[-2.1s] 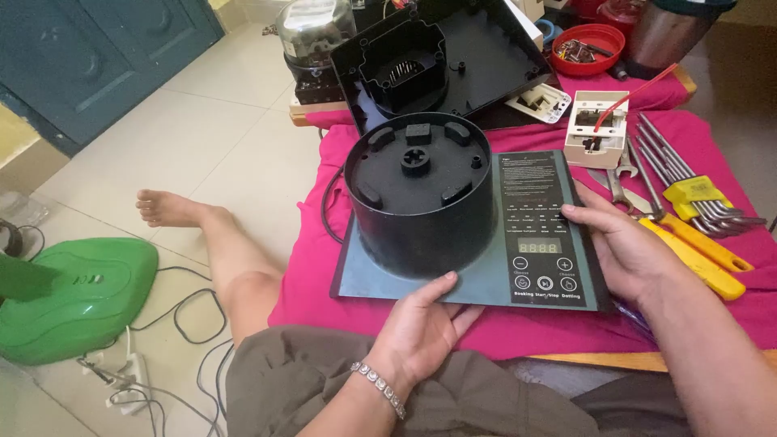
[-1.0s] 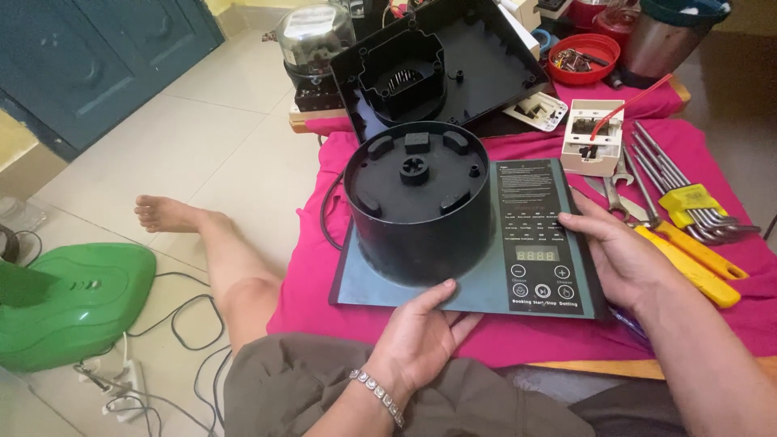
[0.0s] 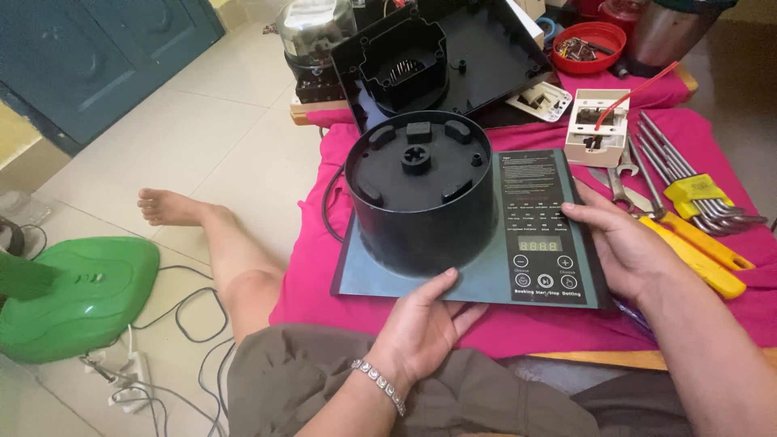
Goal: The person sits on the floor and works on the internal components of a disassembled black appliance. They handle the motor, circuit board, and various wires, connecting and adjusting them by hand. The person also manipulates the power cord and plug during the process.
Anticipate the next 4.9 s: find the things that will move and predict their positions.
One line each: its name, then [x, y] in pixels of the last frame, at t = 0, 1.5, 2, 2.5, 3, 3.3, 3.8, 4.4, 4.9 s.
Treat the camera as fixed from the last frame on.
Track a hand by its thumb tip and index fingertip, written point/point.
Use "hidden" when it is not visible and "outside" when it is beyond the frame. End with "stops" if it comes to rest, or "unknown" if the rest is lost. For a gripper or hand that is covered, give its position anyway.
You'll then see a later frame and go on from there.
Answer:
black appliance base with control panel and motor: [459, 223] [461, 167] [459, 158] [457, 162] [455, 168] [445, 192] [442, 198] [468, 129] [474, 119]
left hand: [451, 276]/[467, 269] [441, 252]/[456, 240] [440, 248]/[455, 236] [439, 249]/[454, 241] [440, 250]/[455, 240] [434, 252]/[448, 249] [438, 247]/[455, 244] [437, 104]/[460, 122] [430, 58]/[457, 89]
right hand: [570, 212]/[554, 183] [599, 156]/[587, 103] [605, 150]/[595, 87] [603, 155]/[593, 96] [595, 160]/[581, 106] [563, 182]/[552, 155] [559, 187]/[547, 176] [616, 128]/[578, 138] [545, 196]/[563, 150]

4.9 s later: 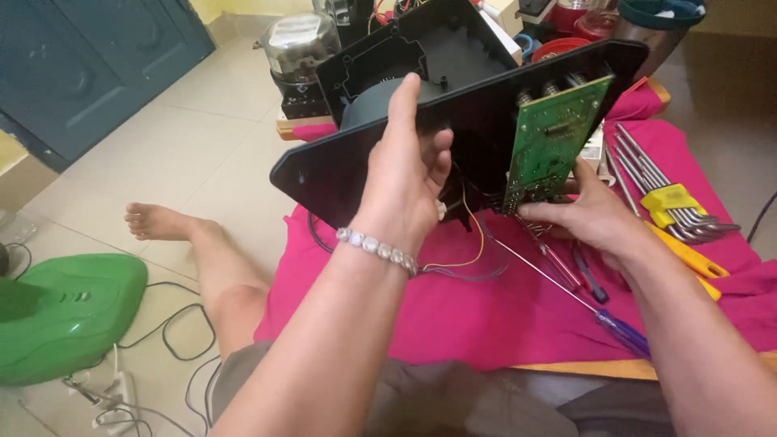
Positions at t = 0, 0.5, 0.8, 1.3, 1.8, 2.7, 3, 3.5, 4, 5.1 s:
black appliance base with control panel and motor: [455, 140] [448, 135] [444, 140] [435, 146] stops
black power cord with yellow and blue wires: [431, 267] [431, 267] [431, 267] [401, 279] [399, 278] [392, 273] [384, 267] [381, 267] [392, 274] [412, 279]
left hand: [408, 81]/[438, 110] [408, 69]/[435, 101] [419, 94]/[429, 124] [463, 210]/[451, 219] [464, 228]/[465, 229] [440, 246]/[425, 235] [427, 222]/[431, 222] [416, 210]/[430, 209] [435, 214]/[438, 215] [488, 196]/[494, 192]
right hand: [529, 214]/[546, 168] [514, 192]/[545, 152] [516, 203]/[541, 158] [514, 218]/[511, 207] [484, 212]/[480, 212] [460, 220]/[456, 215] [466, 221]/[455, 213] [478, 223]/[467, 202] [519, 219]/[511, 208] [524, 234]/[515, 221]

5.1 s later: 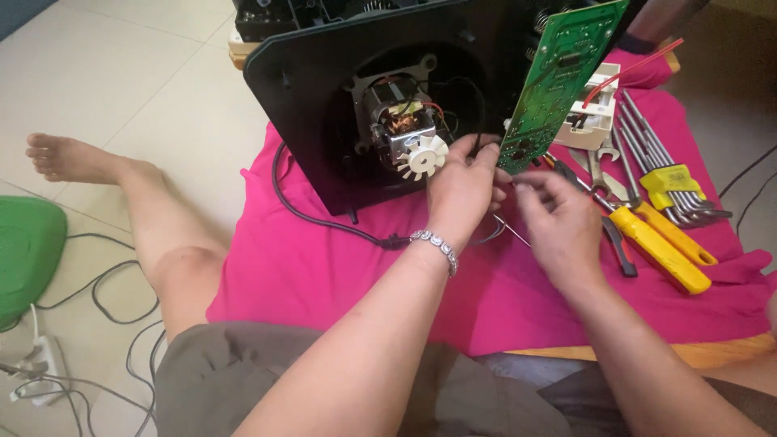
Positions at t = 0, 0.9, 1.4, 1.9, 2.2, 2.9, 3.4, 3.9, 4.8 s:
black appliance base with control panel and motor: [431, 97] [427, 95] [425, 96] [425, 96] [417, 101] [408, 106] [409, 101] [404, 102] [418, 97]
left hand: [492, 150]/[496, 147] [491, 151]/[496, 148] [490, 153]/[490, 145] [489, 150]/[493, 138] [483, 148]/[494, 142] [484, 151]/[482, 149] [484, 150]/[488, 147] [484, 149]/[482, 146] [486, 155]/[476, 143]
right hand: [524, 196]/[515, 181] [536, 146]/[573, 99] [536, 147]/[567, 104] [538, 143]/[564, 124] [540, 142]/[543, 129] [537, 138]/[532, 122] stops

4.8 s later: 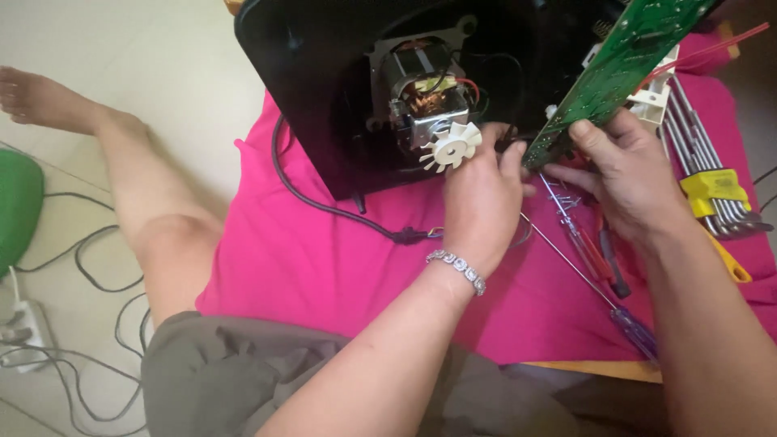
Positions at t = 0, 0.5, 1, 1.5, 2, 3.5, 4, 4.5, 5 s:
black appliance base with control panel and motor: [452, 75] [451, 68] [450, 71] [449, 69] [450, 68] [458, 61] [458, 62] stops
left hand: [521, 150]/[509, 134] [519, 146]/[516, 132] [514, 151]/[504, 133] [517, 152]/[516, 147] [518, 152]/[518, 140] [513, 170]/[501, 148] stops

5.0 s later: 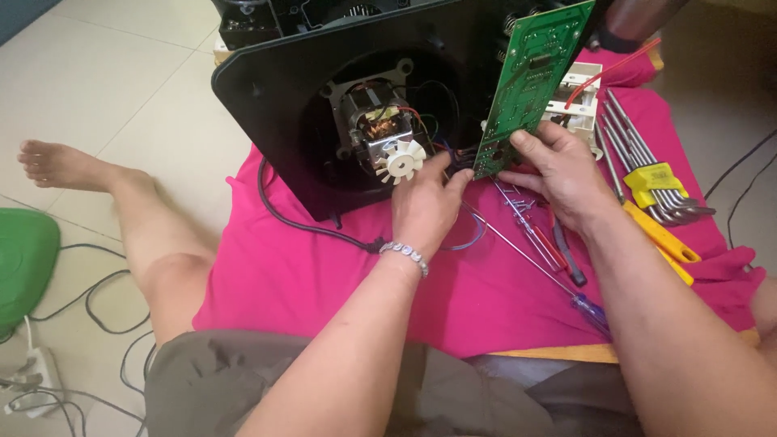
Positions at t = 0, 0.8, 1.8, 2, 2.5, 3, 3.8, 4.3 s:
left hand: [471, 177]/[457, 164] [468, 174]/[457, 173] [458, 179]/[462, 181] [460, 179]/[464, 178] [442, 202]/[446, 177] [449, 212]/[449, 184] [486, 192]/[468, 173] [473, 192]/[454, 163]

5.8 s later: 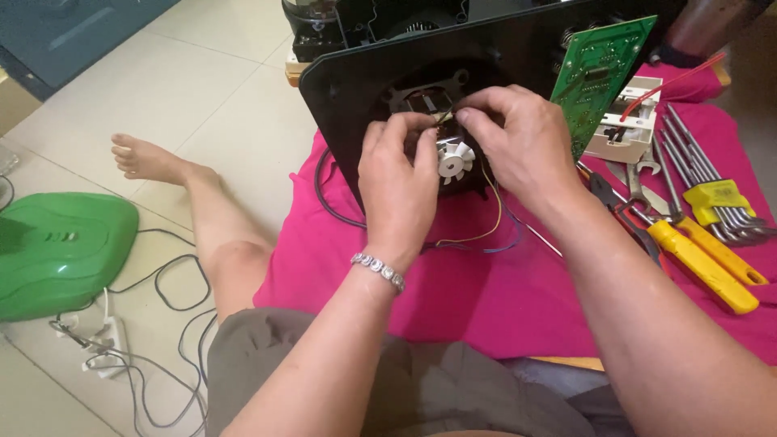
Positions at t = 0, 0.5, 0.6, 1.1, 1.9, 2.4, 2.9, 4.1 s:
left hand: [434, 136]/[433, 126] [417, 143]/[414, 121] [414, 142]/[410, 120] [415, 144]/[412, 118] [411, 168]/[405, 142] [403, 159]/[408, 146] [404, 157]/[406, 149] [550, 158]/[519, 121]
right hand: [465, 116]/[462, 108] [455, 124]/[455, 111] [452, 125]/[451, 105] [453, 119]/[453, 105] [489, 149]/[479, 135] [490, 161]/[480, 143] [489, 161]/[479, 144] [597, 148]/[620, 105]

